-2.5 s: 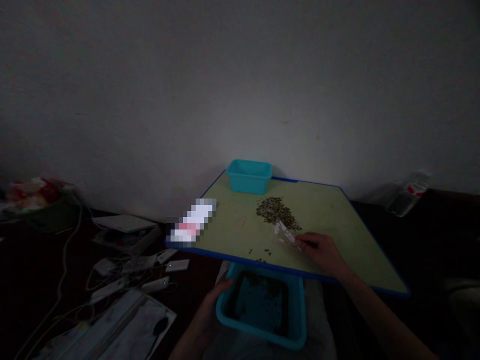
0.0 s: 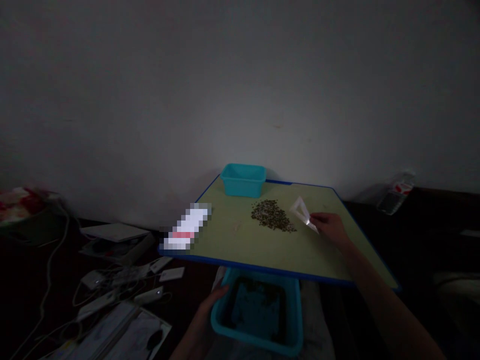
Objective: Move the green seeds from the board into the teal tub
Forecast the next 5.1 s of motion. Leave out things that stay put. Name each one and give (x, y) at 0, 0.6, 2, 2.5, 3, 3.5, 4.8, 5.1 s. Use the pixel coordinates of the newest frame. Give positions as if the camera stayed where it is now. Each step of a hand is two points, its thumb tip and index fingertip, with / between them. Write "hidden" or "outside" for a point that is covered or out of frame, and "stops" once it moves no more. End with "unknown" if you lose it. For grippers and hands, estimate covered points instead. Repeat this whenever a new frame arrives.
small white plastic scraper: (303, 213) (290, 217) (285, 222) (284, 227) (287, 218) (290, 215) (286, 220) (286, 220)
right hand: (312, 219)/(310, 217) (303, 225)/(298, 223) (299, 229)/(294, 227) (298, 233)/(293, 230) (301, 225)/(295, 222) (303, 223)/(298, 220) (300, 228)/(295, 226) (300, 228)/(295, 226)

